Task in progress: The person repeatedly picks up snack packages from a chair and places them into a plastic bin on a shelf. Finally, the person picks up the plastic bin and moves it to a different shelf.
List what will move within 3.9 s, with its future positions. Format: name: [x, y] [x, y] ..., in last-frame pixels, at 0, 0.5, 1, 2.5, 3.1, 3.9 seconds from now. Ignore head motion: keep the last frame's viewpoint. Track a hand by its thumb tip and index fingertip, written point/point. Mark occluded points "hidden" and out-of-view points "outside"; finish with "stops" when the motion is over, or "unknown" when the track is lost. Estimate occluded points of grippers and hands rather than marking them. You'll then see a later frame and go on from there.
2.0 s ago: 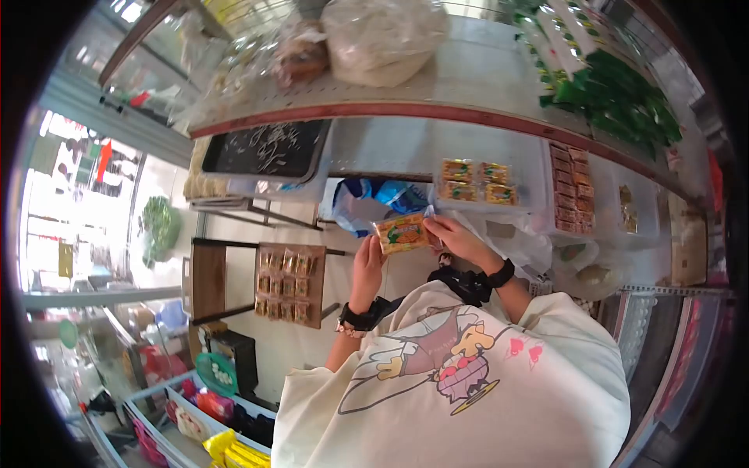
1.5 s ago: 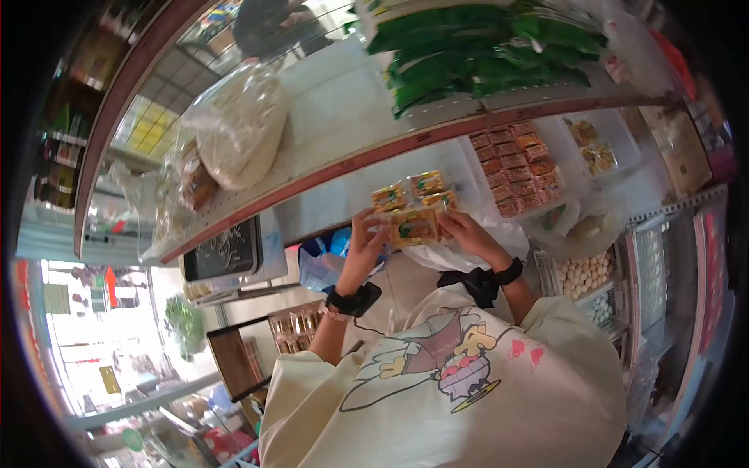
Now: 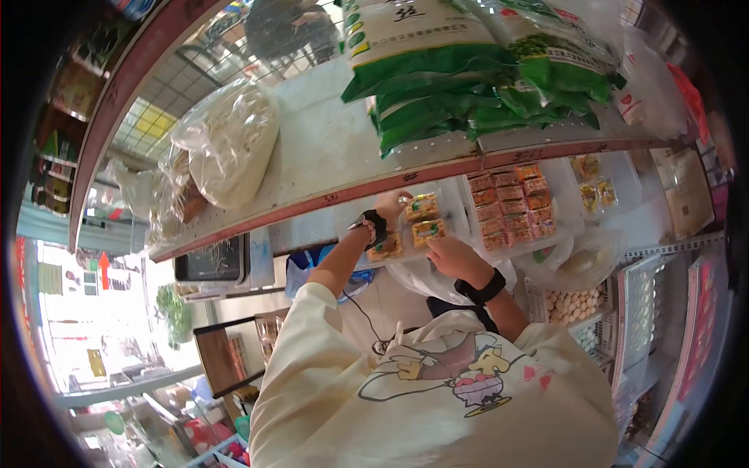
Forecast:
left hand: [405, 204]/[411, 196] [347, 276]/[349, 268] [346, 385]/[349, 384] [348, 415]/[354, 413] [300, 373]/[301, 372] [284, 376]/[286, 380]
right hand: [430, 255]/[435, 253] [399, 323]/[394, 316] [344, 345]/[346, 345] [282, 382]/[284, 378] [290, 360]/[294, 357] [282, 366]/[283, 361]

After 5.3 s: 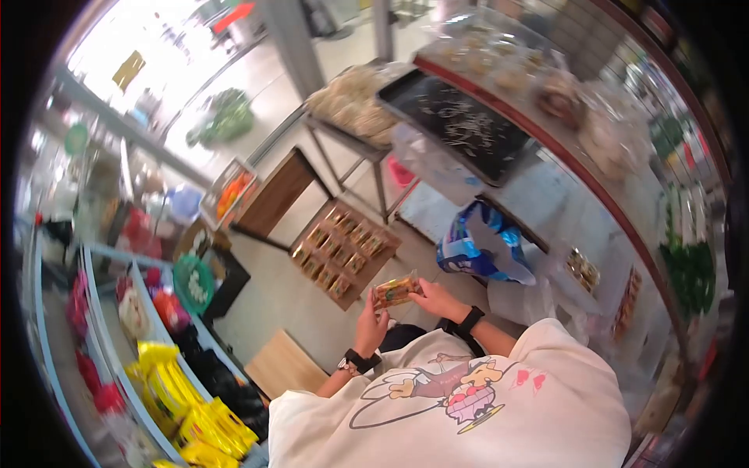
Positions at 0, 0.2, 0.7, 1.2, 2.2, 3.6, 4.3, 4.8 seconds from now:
yellow snack packet: [396, 291] [446, 280] [589, 282] [615, 274] hidden hidden hidden hidden
left hand: [386, 311]/[370, 288] [428, 297]/[420, 270] [576, 273]/[575, 258] [608, 275]/[604, 263] [607, 258]/[608, 249] [392, 349]/[388, 345] [357, 313]/[357, 311] [337, 309]/[339, 311]
right hand: [412, 295]/[419, 289] [460, 287]/[466, 281] [593, 295]/[598, 287] [613, 284]/[617, 280] [590, 313]/[602, 299] [414, 348]/[408, 334] [357, 295]/[357, 289] [362, 276]/[366, 277]

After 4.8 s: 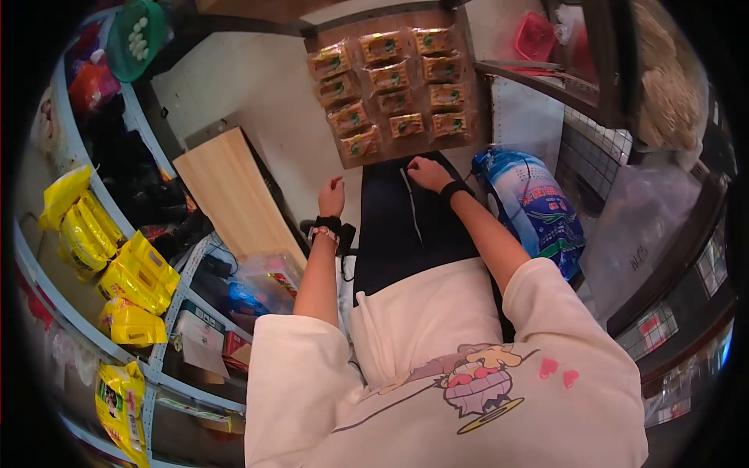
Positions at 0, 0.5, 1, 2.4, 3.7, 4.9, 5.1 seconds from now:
yellow snack packet: [360, 145] [360, 144] [363, 153] [359, 183] [513, 369] [556, 390] [559, 382]
left hand: [341, 181]/[341, 179] [349, 152]/[342, 146] [351, 167]/[347, 163] [347, 194]/[346, 195] [483, 376]/[482, 358] [552, 393]/[562, 389] [557, 383]/[562, 376]
right hand: [409, 170]/[411, 168] [378, 150]/[385, 138] [377, 155]/[386, 146] [377, 182]/[379, 171] [509, 399]/[539, 373] [547, 399]/[550, 391] [552, 392]/[555, 384]

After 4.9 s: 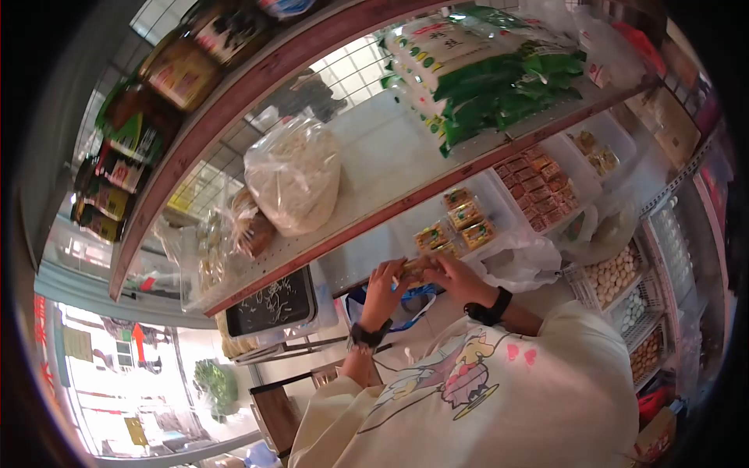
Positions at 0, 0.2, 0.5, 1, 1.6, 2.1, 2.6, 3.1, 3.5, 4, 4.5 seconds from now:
yellow snack packet: [412, 269] [435, 232] [444, 203] [460, 199] stops
left hand: [410, 281]/[404, 263] [435, 237]/[432, 228] [430, 206]/[429, 201] [463, 195]/[455, 179] [417, 259]/[416, 249] [409, 401]/[412, 397] [414, 420]/[416, 418] [419, 432]/[421, 430] [426, 432]/[429, 429] [378, 403]/[380, 401] [347, 387]/[350, 387]
right hand: [429, 272]/[431, 262] [450, 231]/[450, 224] [463, 238]/[471, 221] [458, 261]/[461, 245] [456, 261]/[458, 244] [402, 316]/[393, 313] [403, 402]/[397, 395] [389, 421]/[384, 414] [373, 411]/[373, 406] [349, 387]/[351, 382] [339, 374]/[337, 364]

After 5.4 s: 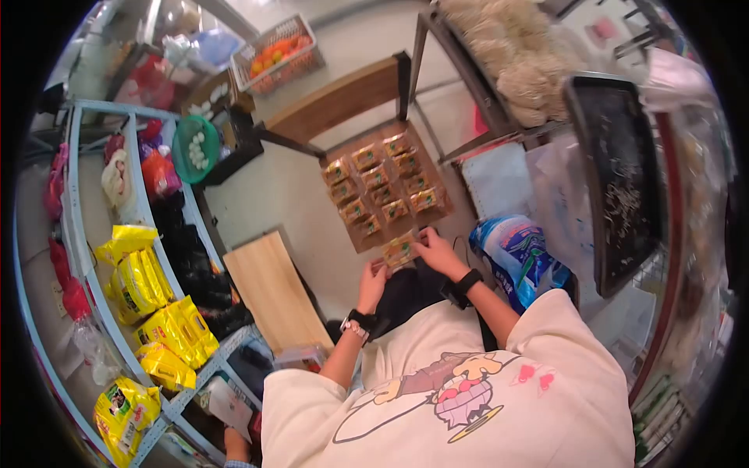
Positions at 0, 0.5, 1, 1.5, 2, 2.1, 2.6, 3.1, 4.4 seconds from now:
yellow snack packet: [399, 252] [426, 312] [558, 375] [608, 370] [600, 344] [599, 346] [600, 350] hidden hidden
left hand: [385, 265]/[382, 258] [397, 324]/[397, 314] [553, 382]/[563, 369] [617, 368]/[618, 363] [610, 351]/[613, 349] [607, 351]/[610, 348] [602, 353]/[605, 348] [587, 388]/[586, 383] [367, 329]/[368, 325]
right hand: [414, 244]/[422, 236] [456, 324]/[456, 313] [572, 382]/[573, 375] [604, 384]/[605, 378] [592, 354]/[592, 346] [589, 358]/[587, 353] [593, 362]/[590, 361] [579, 394]/[578, 388] [465, 346]/[468, 331]

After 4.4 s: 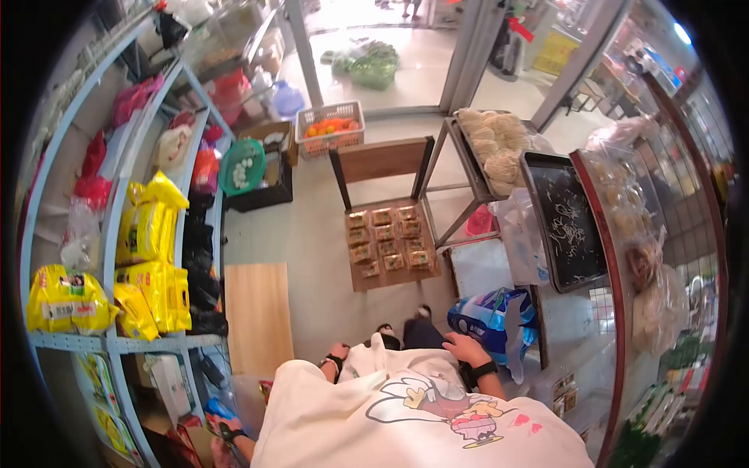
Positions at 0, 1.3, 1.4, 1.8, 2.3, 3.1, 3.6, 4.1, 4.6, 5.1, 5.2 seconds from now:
left hand: [349, 346]/[350, 346] [401, 263]/[402, 263] [391, 276]/[391, 276] [351, 300]/[351, 302] [380, 277]/[381, 278] [365, 283]/[365, 284] [380, 284]/[381, 286] [354, 286]/[354, 287] [374, 283]/[375, 284] [360, 288]/[360, 288] [362, 289]/[362, 289]
right hand: [444, 344]/[447, 336] [438, 254]/[441, 265] [434, 264]/[435, 268] [398, 268]/[403, 270] [407, 249]/[417, 265] [428, 244]/[424, 260] [419, 244]/[417, 259] [406, 257]/[416, 270] [412, 240]/[413, 258] [416, 245]/[407, 260] [415, 245]/[406, 261]

